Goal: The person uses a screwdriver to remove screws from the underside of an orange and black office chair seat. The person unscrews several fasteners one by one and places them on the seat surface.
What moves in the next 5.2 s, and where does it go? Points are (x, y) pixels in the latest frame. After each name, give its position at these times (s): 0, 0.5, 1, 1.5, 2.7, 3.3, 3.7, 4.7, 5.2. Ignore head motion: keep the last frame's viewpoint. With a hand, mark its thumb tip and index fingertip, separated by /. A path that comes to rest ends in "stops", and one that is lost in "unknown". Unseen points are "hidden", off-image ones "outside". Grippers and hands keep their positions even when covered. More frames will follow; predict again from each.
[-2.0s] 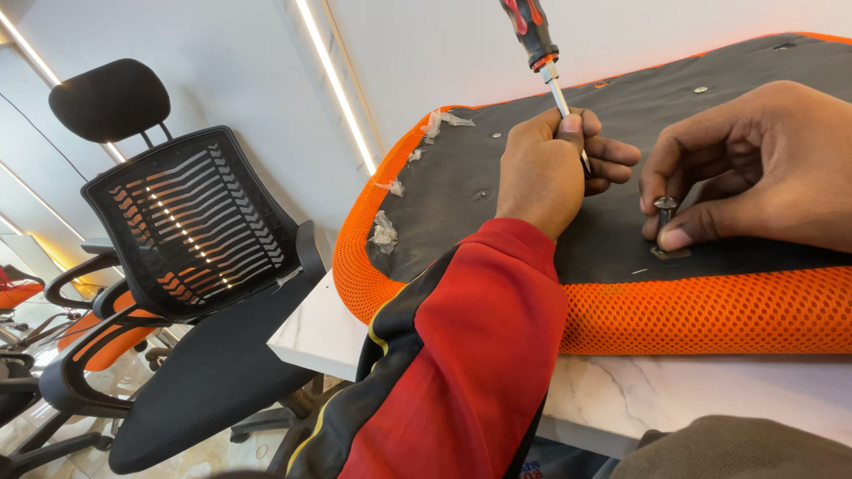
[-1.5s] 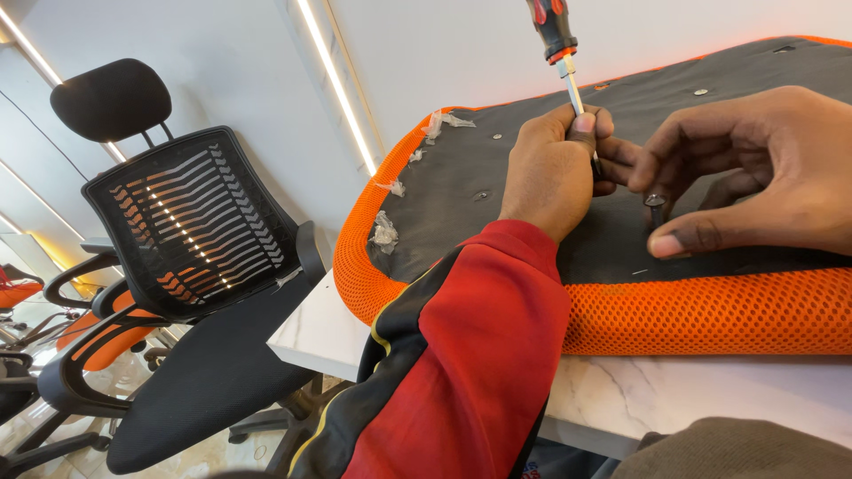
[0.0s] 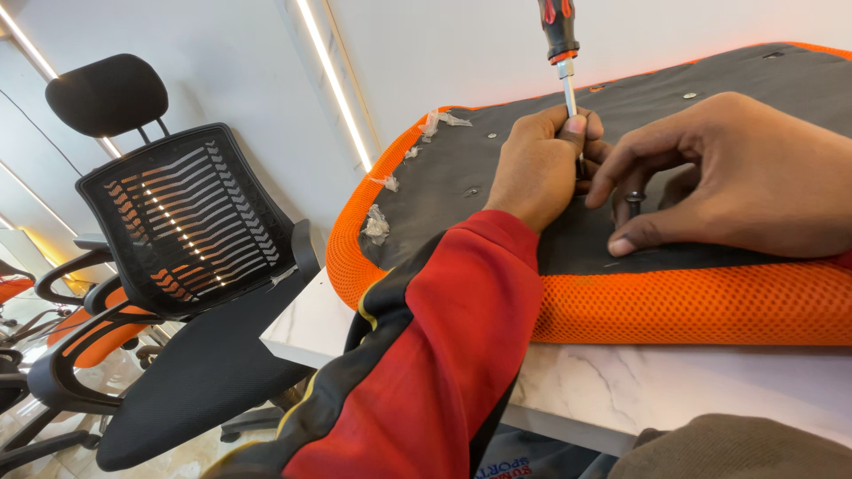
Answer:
red and black screwdriver: (564, 63) (508, 67) (586, 52) (600, 52) (609, 32) (589, 40) (582, 32) (585, 43) (586, 44)
black screw: (634, 213) (603, 217) (603, 217) (603, 206) (616, 214) (601, 212) (603, 199) (611, 205) (609, 206)
left hand: (575, 117)/(598, 137) (532, 114)/(554, 128) (601, 112)/(613, 130) (631, 232)/(612, 215) (631, 215)/(622, 196) (622, 240)/(609, 164) (628, 227)/(613, 162) (631, 232)/(611, 179) (629, 233)/(619, 175)
right hand: (598, 249)/(594, 207) (594, 179)/(582, 141) (599, 41)/(571, 52) (602, 60)/(574, 57) (606, 71)/(570, 30) (592, 103)/(551, 48) (590, 87)/(548, 58) (587, 93)/(561, 85) (602, 97)/(567, 92)

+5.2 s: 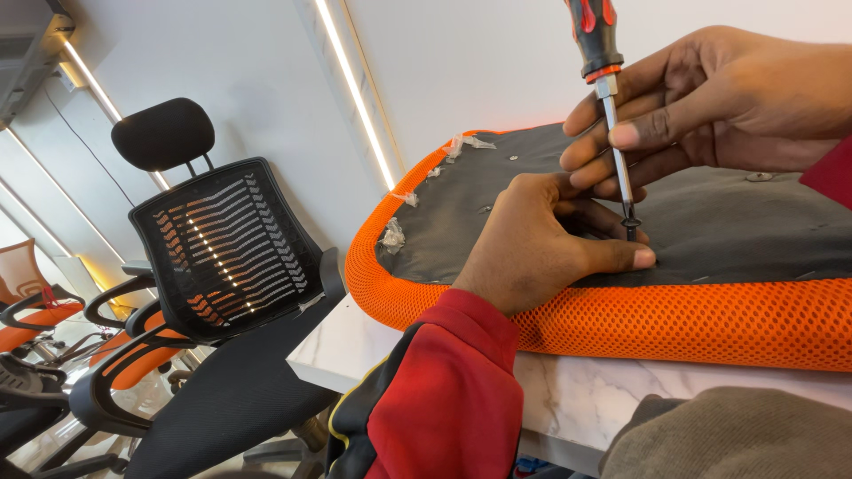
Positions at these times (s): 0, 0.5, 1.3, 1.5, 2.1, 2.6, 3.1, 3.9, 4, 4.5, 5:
red and black screwdriver: (604, 80) (612, 78) (604, 84) (608, 84) (607, 86) (609, 87) (624, 83) (621, 85) (615, 86) stops
left hand: (649, 260)/(639, 203) (650, 260)/(637, 200) (649, 258)/(636, 205) (647, 260)/(638, 203) (650, 260)/(638, 199) (650, 261)/(639, 196) (652, 261)/(636, 201) (647, 259)/(628, 209) (649, 258)/(633, 200) (625, 251)/(624, 190) (583, 223)/(606, 170)
right hand: (620, 129)/(587, 124) (611, 137)/(596, 129) (604, 140)/(569, 115) (616, 150)/(595, 110) (617, 134)/(577, 110) (617, 122)/(600, 112) (624, 125)/(590, 100) (625, 122)/(586, 107) (625, 130)/(601, 109) (616, 115)/(581, 99) (614, 135)/(590, 96)

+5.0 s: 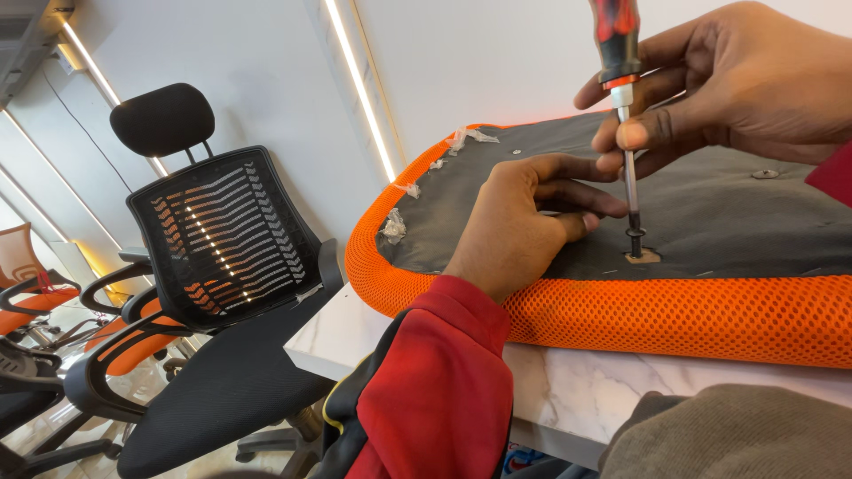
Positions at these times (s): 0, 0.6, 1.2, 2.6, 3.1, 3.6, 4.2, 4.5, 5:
red and black screwdriver: (620, 88) (632, 87) (636, 89) (630, 97) (630, 100) (628, 99) (616, 104) (636, 99) (624, 102)
left hand: (585, 220)/(610, 167) (574, 199)/(559, 136) (571, 200)/(576, 139) (567, 194)/(595, 158) (586, 186)/(596, 160) (588, 184)/(597, 162) (587, 184)/(596, 159) (586, 185)/(593, 159) (613, 245)/(622, 172)
right hand: (619, 133)/(596, 94) (626, 151)/(594, 115) (624, 140)/(587, 106) (626, 154)/(607, 115) (622, 169)/(599, 122) (628, 176)/(619, 121) (629, 177)/(604, 123) (629, 164)/(608, 137) (631, 157)/(607, 131)

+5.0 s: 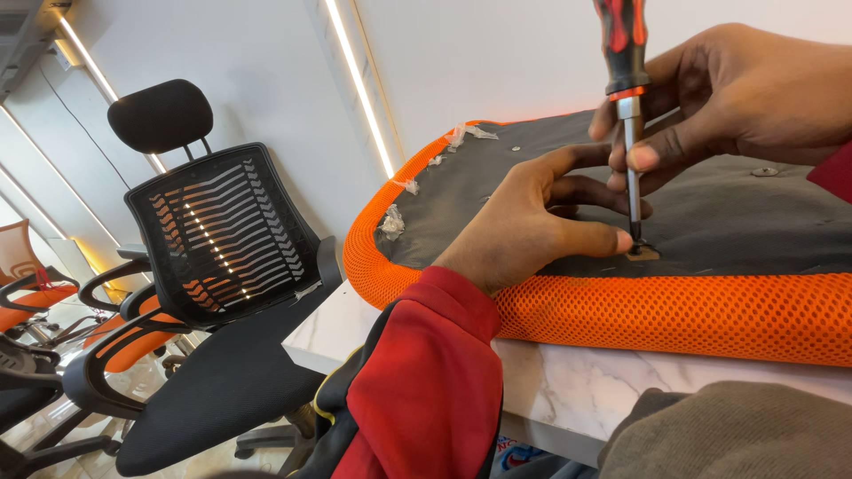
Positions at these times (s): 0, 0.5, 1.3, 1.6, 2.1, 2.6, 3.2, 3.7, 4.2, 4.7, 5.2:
left hand: (616, 242)/(625, 169) (637, 254)/(628, 180) (637, 256)/(633, 173) (636, 256)/(629, 180) (637, 255)/(635, 181) (634, 254)/(631, 181) (639, 248)/(639, 181) (630, 253)/(629, 182) (632, 260)/(625, 181) (635, 259)/(628, 190) (637, 258)/(640, 196)
right hand: (634, 154)/(609, 128) (627, 150)/(610, 109) (628, 124)/(597, 89) (627, 120)/(578, 81) (635, 124)/(577, 67) (620, 125)/(595, 84) (625, 117)/(583, 82) (615, 125)/(595, 88) (622, 125)/(598, 90) (614, 147)/(605, 97) (613, 137)/(598, 100)

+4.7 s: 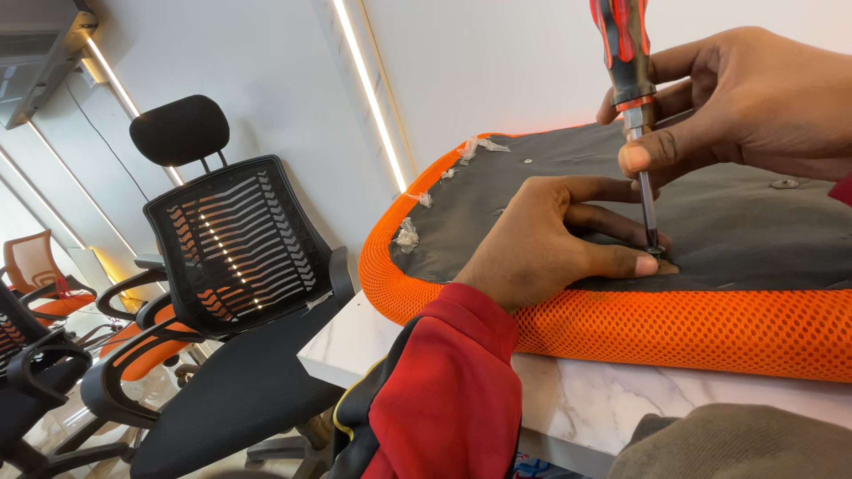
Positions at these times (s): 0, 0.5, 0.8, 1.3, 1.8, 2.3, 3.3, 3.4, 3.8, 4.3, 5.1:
red and black screwdriver: (636, 109) (637, 106) (623, 107) (613, 120) (624, 114) (628, 115) (588, 135) (588, 131) (596, 121) (608, 106) (607, 99)
black screw: (655, 253) (654, 250) (653, 249) (654, 257) (654, 256) (654, 259) (639, 261) (639, 259) (647, 254) (638, 249) (629, 239)
left hand: (650, 268)/(642, 199) (653, 267)/(654, 205) (657, 265)/(652, 204) (658, 274)/(655, 215) (663, 276)/(660, 209) (664, 277)/(663, 213) (647, 282)/(645, 221) (647, 282)/(645, 221) (659, 276)/(651, 216) (656, 269)/(646, 210) (653, 258)/(638, 228)
right hand: (626, 157)/(616, 107) (625, 147)/(609, 111) (623, 139)/(588, 104) (621, 145)/(585, 113) (620, 140)/(584, 112) (632, 149)/(590, 113) (597, 164)/(580, 122) (596, 157)/(576, 123) (601, 172)/(566, 123) (615, 146)/(576, 105) (610, 139)/(591, 110)

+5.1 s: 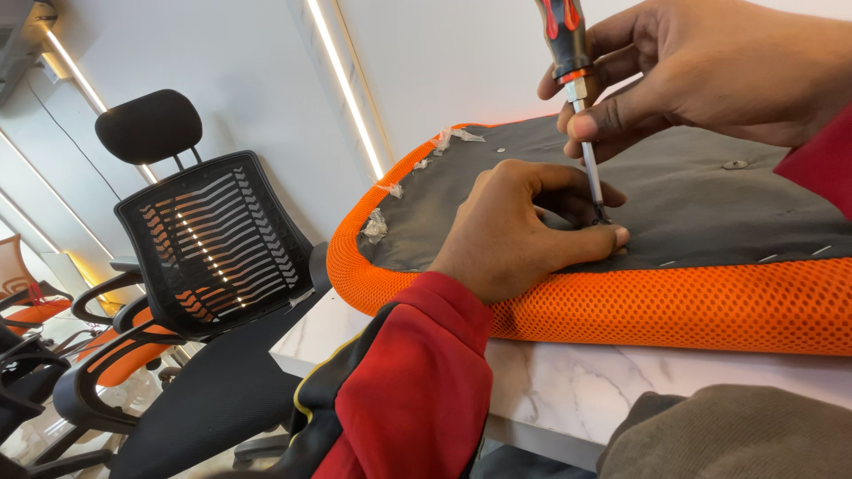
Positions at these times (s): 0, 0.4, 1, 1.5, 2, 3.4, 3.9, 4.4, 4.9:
red and black screwdriver: (575, 82) (518, 105) (543, 95) (551, 99) (537, 88) (549, 100) (557, 98) (559, 101) (571, 94)
black screw: (602, 224) (577, 231) (584, 232) (582, 238) (583, 225) (584, 235) stops
left hand: (623, 241)/(610, 211) (588, 253)/(564, 241) (591, 258)/(584, 244) (590, 261)/(581, 250) (588, 250)/(581, 239) (596, 257)/(585, 245) (594, 258)/(587, 242) (597, 257)/(589, 245) (595, 255)/(591, 238)
right hand: (580, 123)/(561, 95) (532, 142)/(510, 102) (546, 128)/(529, 91) (565, 133)/(543, 91) (566, 136)/(550, 98) (557, 147)/(532, 101) (571, 151)/(552, 111) (563, 141)/(534, 105) (562, 139)/(537, 109)

